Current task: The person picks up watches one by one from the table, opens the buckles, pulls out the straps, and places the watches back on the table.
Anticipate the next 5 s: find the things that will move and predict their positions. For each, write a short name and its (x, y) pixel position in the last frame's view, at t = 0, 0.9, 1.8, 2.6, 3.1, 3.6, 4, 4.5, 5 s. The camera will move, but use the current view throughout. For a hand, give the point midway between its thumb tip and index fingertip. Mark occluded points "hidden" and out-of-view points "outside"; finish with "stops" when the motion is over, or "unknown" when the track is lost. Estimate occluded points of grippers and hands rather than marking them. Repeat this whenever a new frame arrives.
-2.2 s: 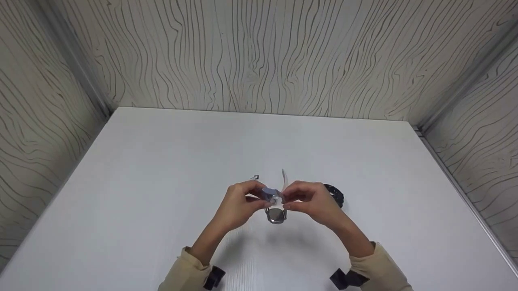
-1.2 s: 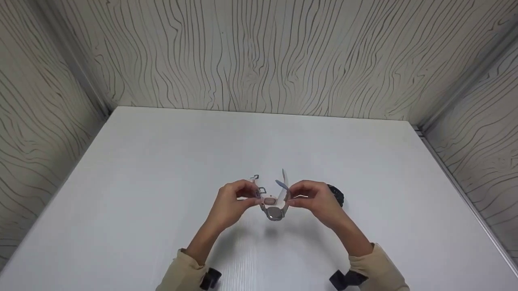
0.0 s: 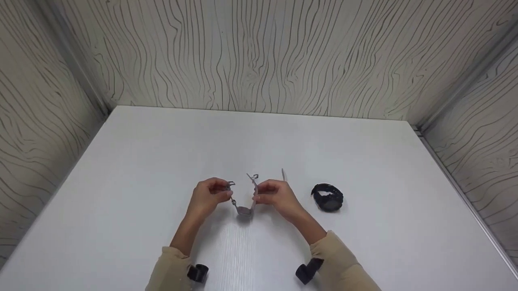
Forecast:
gray watch: (244, 206) (234, 206) (231, 203) stops
left hand: (236, 197) (228, 196) (225, 197) (218, 198) (218, 197) (221, 192) (231, 189) (246, 188) (257, 191)
right hand: (261, 202) (251, 201) (246, 207) (248, 207) (253, 204) (278, 190) (309, 185) (347, 186) (360, 196)

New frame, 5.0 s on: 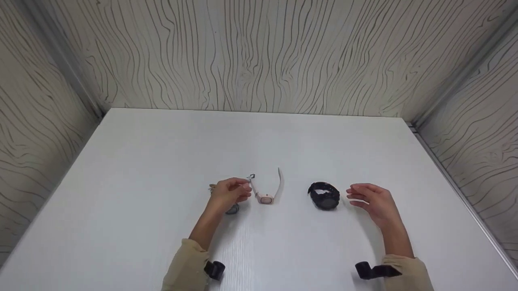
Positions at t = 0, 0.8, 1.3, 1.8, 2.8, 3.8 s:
left hand: (254, 191) (287, 196) (298, 199) (310, 200) (314, 200) (307, 196)
right hand: (356, 193) (351, 201) (351, 201) (349, 201) (346, 200) (337, 195)

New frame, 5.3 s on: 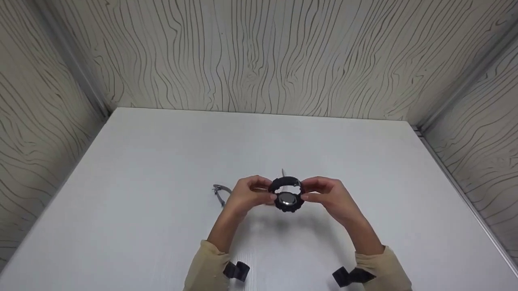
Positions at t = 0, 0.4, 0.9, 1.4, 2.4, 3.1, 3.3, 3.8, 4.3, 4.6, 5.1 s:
right hand: (307, 198) (303, 199) (305, 198) (306, 196) (292, 195) stops

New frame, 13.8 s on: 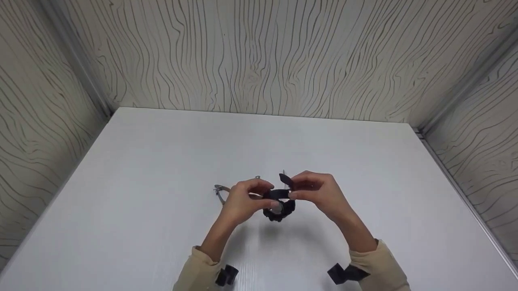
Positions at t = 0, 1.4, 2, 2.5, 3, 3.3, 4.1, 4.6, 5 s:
left hand: (282, 203) (280, 205) (279, 205) (278, 205) (280, 193) (287, 199) (292, 203) stops

